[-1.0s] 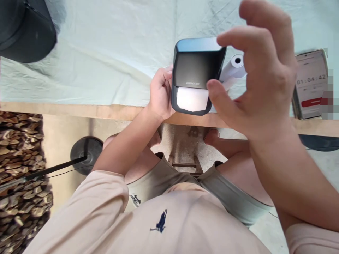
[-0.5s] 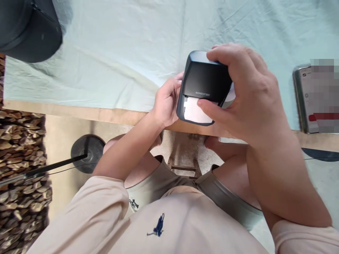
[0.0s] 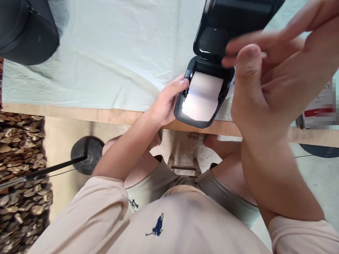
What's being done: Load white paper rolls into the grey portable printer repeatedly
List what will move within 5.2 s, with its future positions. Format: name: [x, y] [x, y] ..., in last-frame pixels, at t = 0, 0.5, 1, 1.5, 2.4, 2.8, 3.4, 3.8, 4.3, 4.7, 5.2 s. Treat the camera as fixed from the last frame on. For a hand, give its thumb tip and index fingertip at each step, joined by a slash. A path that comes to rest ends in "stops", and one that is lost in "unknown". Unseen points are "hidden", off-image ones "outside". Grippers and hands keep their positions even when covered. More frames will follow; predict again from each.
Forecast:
grey portable printer: [206, 85] [204, 89] [203, 81] [201, 79] [201, 79] [202, 79] [202, 80] [203, 80] [207, 86] [198, 87] [196, 85]
thin white paper roll with wide black core: [205, 88] [206, 91] [282, 47] [286, 50] hidden hidden [272, 65] stops
white paper roll with narrow core: [236, 77] [236, 77] [236, 77] [236, 77] [246, 61] [294, 20] [203, 78] [203, 87] [205, 106] [191, 111] [191, 106]
left hand: [182, 80]/[194, 70] [195, 76]/[202, 76] [188, 76]/[200, 78] [184, 72]/[194, 75] [185, 71]/[198, 74] [185, 73]/[201, 74] [188, 73]/[197, 72] [198, 94]/[196, 74] [204, 110]/[183, 52] [190, 80]/[198, 71] [178, 80]/[180, 77]
right hand: [253, 54]/[256, 35] [215, 96]/[211, 79] [263, 61]/[254, 22] [263, 68]/[289, 38] [233, 73]/[261, 38] [325, 11]/outside [217, 80]/[209, 82] [234, 64]/[235, 58] [264, 47]/[253, 29] [194, 96]/[207, 54] [200, 95]/[209, 44]

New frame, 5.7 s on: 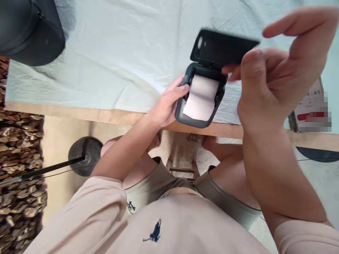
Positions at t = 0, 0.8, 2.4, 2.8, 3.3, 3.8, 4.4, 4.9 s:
grey portable printer: [203, 87] [202, 89] [195, 80] [199, 84] [195, 78] [201, 88] [193, 92] [197, 88]
thin white paper roll with wide black core: [262, 71] [262, 71] [308, 34] [210, 71] [193, 85] [200, 107] [186, 114] [191, 108]
white paper roll with narrow core: [203, 89] [208, 91] [228, 73] stops
left hand: [189, 82]/[199, 76] [191, 83]/[201, 77] [177, 76]/[186, 68] [187, 77]/[195, 74] [187, 76]/[192, 73] [199, 106]/[182, 58] [178, 78]/[188, 85] [177, 81]/[181, 85]
right hand: [245, 56]/[250, 46] [207, 96]/[208, 74] [285, 40]/[304, 30] [209, 80]/[211, 66] [198, 97]/[200, 94] [247, 59]/[254, 25] [193, 96]/[209, 53] [195, 102]/[212, 54]

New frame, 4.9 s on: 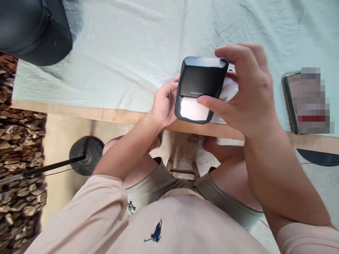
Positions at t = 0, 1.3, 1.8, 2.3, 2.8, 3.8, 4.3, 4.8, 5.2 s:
grey portable printer: [200, 90] [204, 89] [198, 81] [198, 82] [200, 82] [199, 82] [206, 89] [199, 93] [197, 88]
thin white paper roll with wide black core: [193, 109] hidden [263, 73] stops
white paper roll with narrow core: [229, 82] [229, 82] [229, 82] [251, 60] [231, 70] [195, 88] [206, 98] [195, 112] [195, 100]
left hand: [181, 82]/[184, 86] [190, 77]/[201, 83] [179, 73]/[199, 77] [181, 74]/[197, 76] [184, 76]/[199, 77] [194, 83]/[197, 79] [204, 109]/[184, 59] [191, 80]/[199, 75] [181, 84]/[186, 83]

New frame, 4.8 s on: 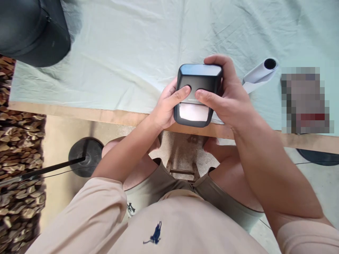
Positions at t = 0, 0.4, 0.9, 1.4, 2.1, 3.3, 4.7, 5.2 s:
grey portable printer: [197, 94] [195, 89] [201, 88] [203, 92] [187, 77] [184, 79] [184, 79] [186, 80]
thin white paper roll with wide black core: [261, 73] [261, 73] [261, 73] [261, 73] hidden [276, 54] [294, 27] [287, 26]
white paper roll with narrow core: [193, 112] [194, 101] [202, 87] [205, 97] [240, 62] [219, 80] stops
left hand: [190, 80]/[197, 75] [180, 85]/[184, 84] [185, 78]/[199, 79] [196, 87]/[202, 85] [163, 72]/[179, 77] [165, 75]/[182, 75] [166, 75]/[182, 74] [170, 76]/[182, 76]
right hand: [194, 95]/[203, 63] [198, 89]/[208, 52] [230, 59]/[235, 46] [207, 97]/[202, 87] [221, 74]/[235, 56] [268, 59]/[292, 38] [305, 26]/[275, 34] [303, 24]/[285, 29]

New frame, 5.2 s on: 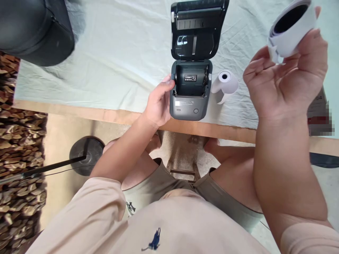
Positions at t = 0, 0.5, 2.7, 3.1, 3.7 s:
grey portable printer: [191, 82] [194, 84] hidden [191, 98] [195, 94]
thin white paper roll with wide black core: [291, 30] [262, 50] hidden [184, 118] [190, 113]
left hand: [174, 77]/[186, 77] [181, 79]/[191, 78] unknown
right hand: [307, 28]/[289, 33] [291, 36]/[279, 24] [221, 88]/[226, 61] unknown

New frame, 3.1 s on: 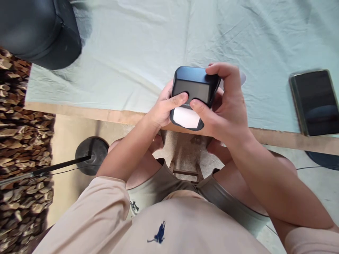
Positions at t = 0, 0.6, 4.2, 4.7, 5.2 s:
grey portable printer: [193, 97] [197, 93] [193, 92] [196, 88] [200, 88]
thin white paper roll with wide black core: [186, 117] [192, 112] hidden hidden hidden
white paper roll with narrow core: [242, 77] [242, 77] hidden [252, 86] [224, 83]
left hand: [186, 86]/[193, 82] [179, 85]/[185, 87] [183, 77]/[188, 90] [188, 77]/[189, 83] [192, 78]/[196, 82]

